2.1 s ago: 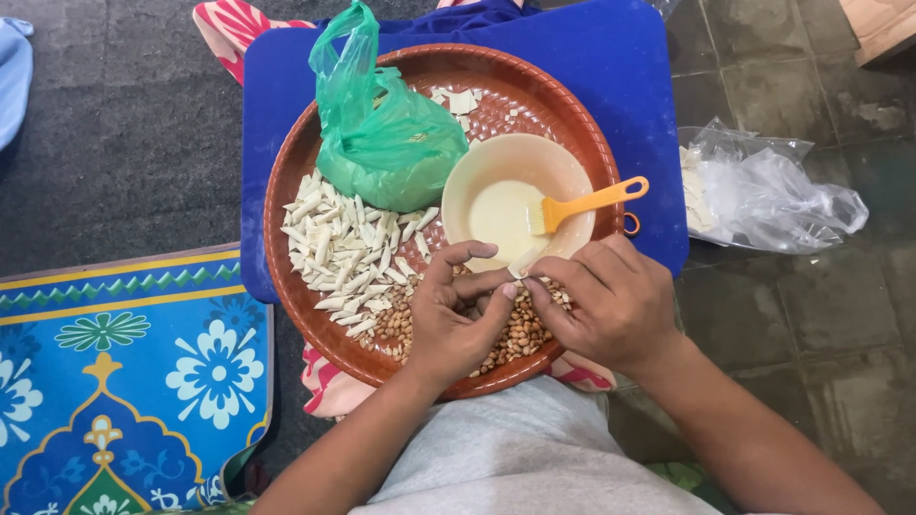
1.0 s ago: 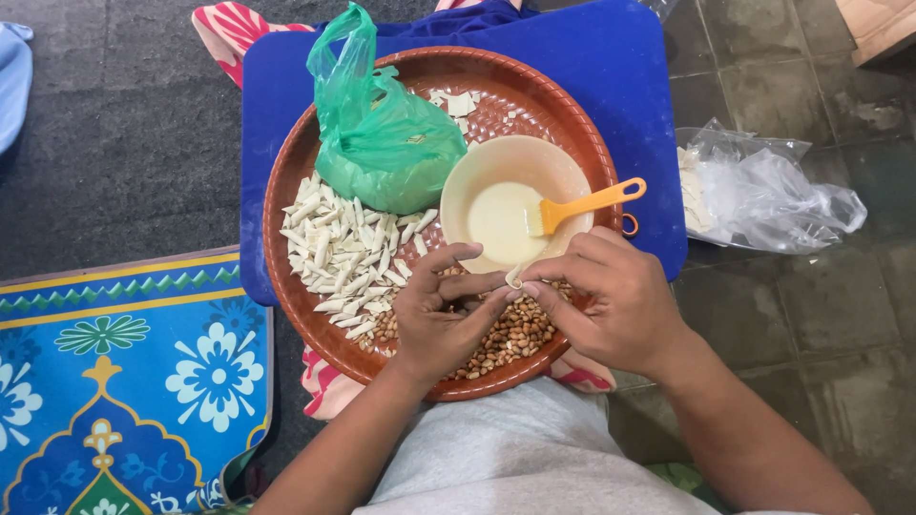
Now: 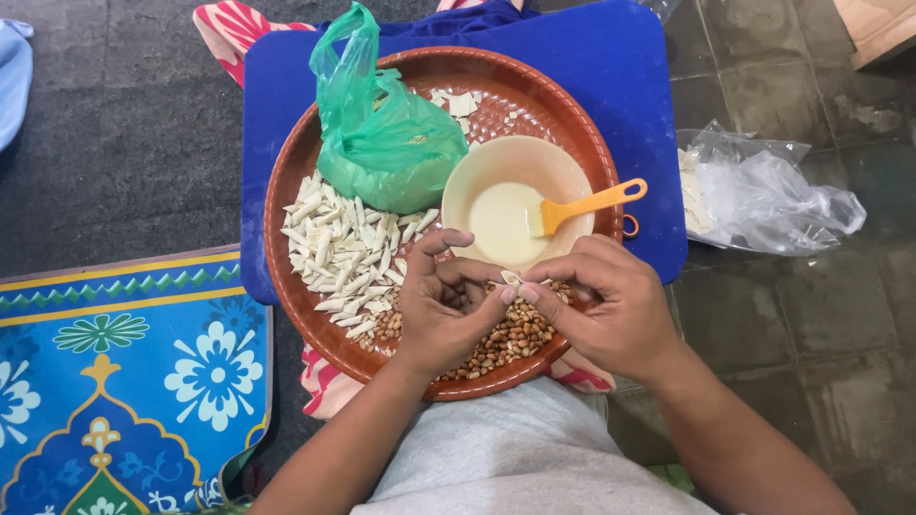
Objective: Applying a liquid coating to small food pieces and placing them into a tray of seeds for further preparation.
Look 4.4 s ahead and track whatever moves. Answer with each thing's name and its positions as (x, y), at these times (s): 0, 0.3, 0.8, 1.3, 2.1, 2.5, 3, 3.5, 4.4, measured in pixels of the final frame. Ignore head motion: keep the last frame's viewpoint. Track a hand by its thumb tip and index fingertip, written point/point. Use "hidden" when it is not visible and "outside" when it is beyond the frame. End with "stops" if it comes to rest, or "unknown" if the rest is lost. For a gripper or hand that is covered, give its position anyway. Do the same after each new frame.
small rolled dough piece: (511, 279) (511, 279) (514, 270) (504, 245) (539, 255) (538, 244) (519, 231) (502, 219) (475, 221)
left hand: (507, 292)/(463, 241) (514, 290)/(462, 244) (511, 293)/(465, 245) (508, 269)/(461, 219) (533, 267)/(493, 218) (527, 246)/(485, 199) (512, 238)/(478, 193) (495, 226)/(457, 171) (462, 229)/(441, 179)
right hand: (522, 290)/(524, 283) (527, 293)/(519, 281) (540, 301)/(522, 273) (537, 283)/(520, 251) (568, 261)/(551, 257) (565, 253)/(561, 247) (566, 264)/(552, 255) (570, 262)/(556, 263) (535, 260)/(522, 254)

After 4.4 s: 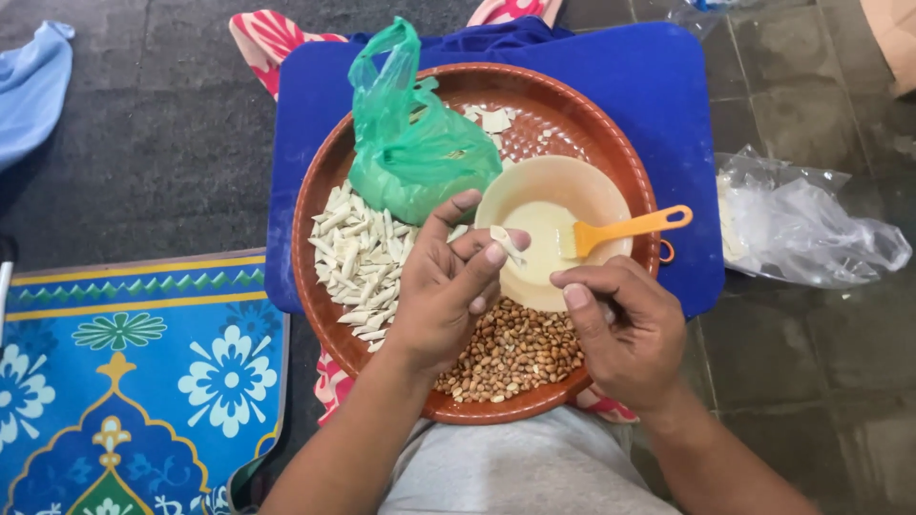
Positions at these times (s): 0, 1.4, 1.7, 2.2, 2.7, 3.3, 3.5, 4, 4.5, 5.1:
left hand: (493, 251)/(471, 199) (343, 245)/(311, 202) (354, 252)/(316, 197) (356, 184)/(361, 160) (437, 146)/(439, 139) (453, 144)/(451, 132) (460, 147)/(457, 141) (461, 138)/(465, 125) (449, 131)/(459, 91) (394, 104)/(396, 76)
right hand: (568, 288)/(554, 280) (627, 282)/(621, 270) (630, 280)/(624, 270) (596, 296)/(590, 287) (512, 366)/(500, 357) (508, 368)/(499, 361) (508, 367)/(497, 361) (508, 364)/(499, 359) (508, 366)/(496, 358) (505, 373)/(494, 364)

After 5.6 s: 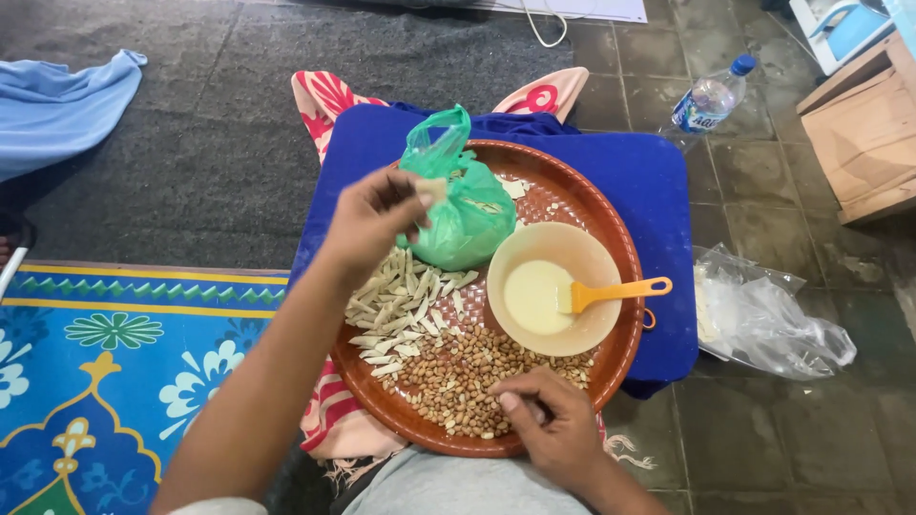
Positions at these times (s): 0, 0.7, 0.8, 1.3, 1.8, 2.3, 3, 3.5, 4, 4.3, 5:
flat square dough piece: (431, 189) (504, 351) (500, 347) (421, 310) (453, 336) (498, 348) (516, 335) (524, 335) (529, 332) (535, 332) (556, 295)
left hand: (425, 205)/(425, 191) (499, 360)/(502, 344) (483, 344)/(489, 339) (412, 319)/(412, 312) (451, 352)/(444, 333) (485, 366)/(484, 348) (503, 358)/(507, 346) (507, 357)/(509, 343) (511, 356)/(514, 343) (519, 347)/(518, 334) (535, 301)/(534, 291)
right hand: (507, 403)/(496, 392) (515, 347)/(511, 330) (517, 347)/(509, 330) (484, 407)/(477, 397) (498, 403)/(497, 396) (518, 399)/(510, 378) (524, 367)/(525, 350) (531, 368)/(533, 354) (532, 367)/(533, 358) (536, 361)/(546, 347) (560, 311)/(545, 286)

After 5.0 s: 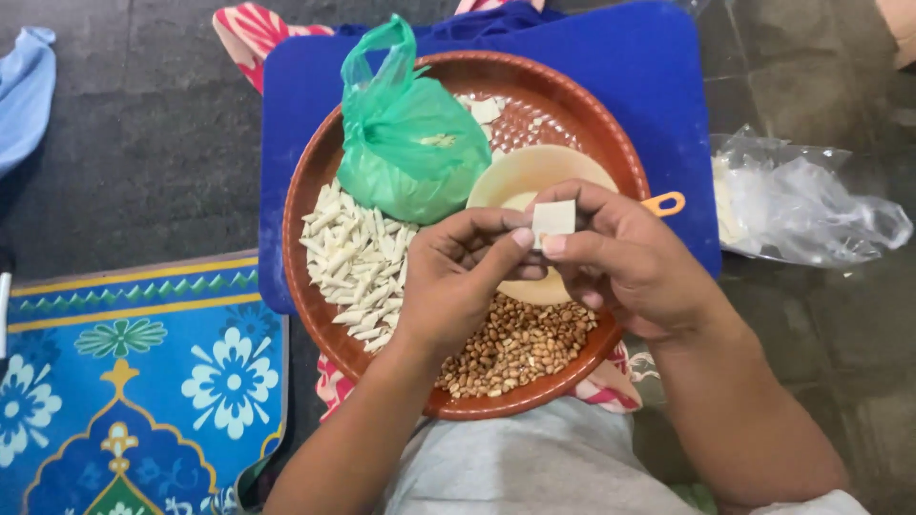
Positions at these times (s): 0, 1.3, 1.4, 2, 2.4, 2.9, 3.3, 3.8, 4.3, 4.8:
flat square dough piece: (554, 222) (539, 252) (540, 252) (537, 256) (541, 254) (505, 229) (508, 230) (506, 234) (497, 238) (462, 223)
left hand: (529, 234)/(528, 221) (522, 275)/(528, 266) (524, 277)/(528, 267) (523, 271)/(526, 267) (526, 275)/(530, 264) (493, 243)/(505, 230) (497, 251)/(507, 236) (499, 263)/(503, 251) (487, 260)/(480, 244) (456, 248)/(441, 218)
right hand: (559, 242)/(540, 212) (539, 269)/(535, 249) (541, 270)/(536, 244) (542, 268)/(537, 255) (544, 267)/(544, 250) (594, 243)/(585, 226) (539, 275)/(531, 254) (531, 269)/(510, 250) (527, 309)/(515, 278) (657, 485)/(704, 498)

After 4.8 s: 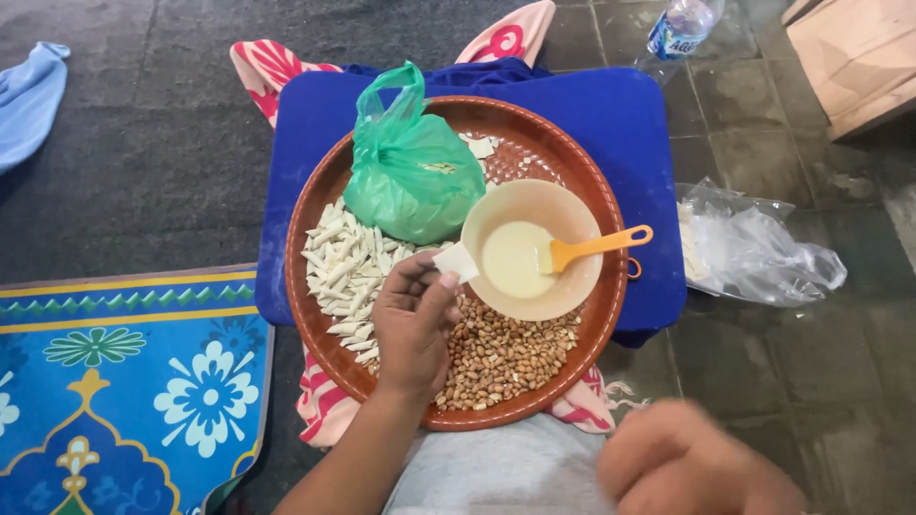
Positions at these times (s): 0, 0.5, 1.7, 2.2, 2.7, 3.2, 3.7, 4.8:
flat square dough piece: (457, 263) (468, 242) (493, 230) stops
orange pastry brush: (593, 248) (592, 246) (598, 253) (598, 263) (602, 265) (610, 233) stops
left hand: (451, 285)/(438, 257) (464, 255)/(446, 237) (489, 241)/(483, 232) stops
right hand: (628, 504)/outside (608, 242)/(626, 223) (652, 265)/(615, 249) (659, 283)/(621, 262) (664, 269)/(623, 260) (671, 223)/(644, 226) (676, 217)/(649, 225) (671, 203)/(645, 215)

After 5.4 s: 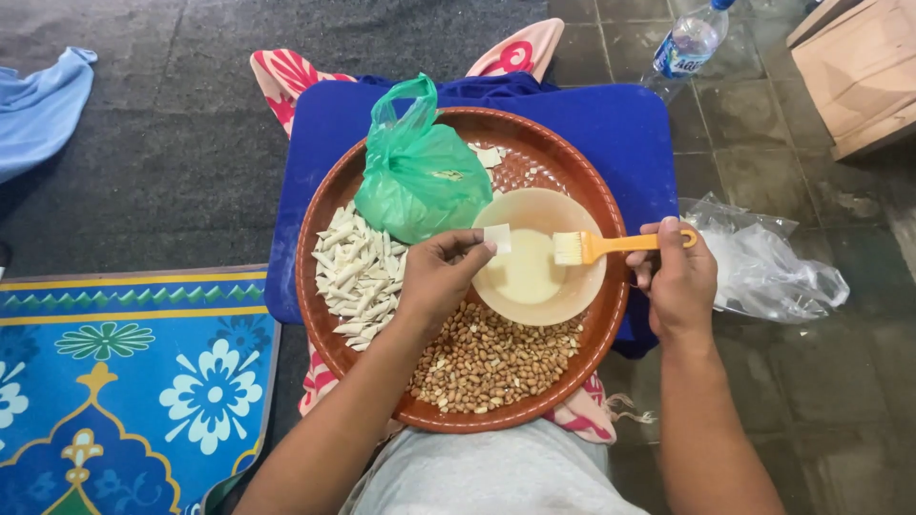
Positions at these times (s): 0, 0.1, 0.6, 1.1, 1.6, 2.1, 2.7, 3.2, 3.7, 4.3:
flat square dough piece: (497, 239) (497, 238) (496, 238) (507, 233) (517, 233) (518, 237) (531, 251) (520, 234) (533, 242) hidden
orange pastry brush: (623, 245) (622, 246) (623, 255) (615, 248) (611, 248) (612, 248) (595, 263) (624, 271) (617, 256) (627, 261)
left hand: (493, 249)/(487, 238) (493, 249)/(488, 239) (492, 249)/(487, 239) (506, 247)/(497, 235) (507, 246)/(505, 236) (512, 247)/(504, 238) (527, 257)/(520, 246) (509, 245)/(507, 233) (526, 254)/(522, 237) (497, 262)/(506, 249)
right hand: (676, 220)/(650, 230) (678, 222)/(649, 230) (677, 232)/(649, 240) (642, 255)/(640, 240) (631, 264)/(628, 247) (645, 270)/(635, 253) (633, 283)/(623, 268) (667, 297)/(654, 281) (650, 279)/(646, 264) (660, 277)/(651, 263)

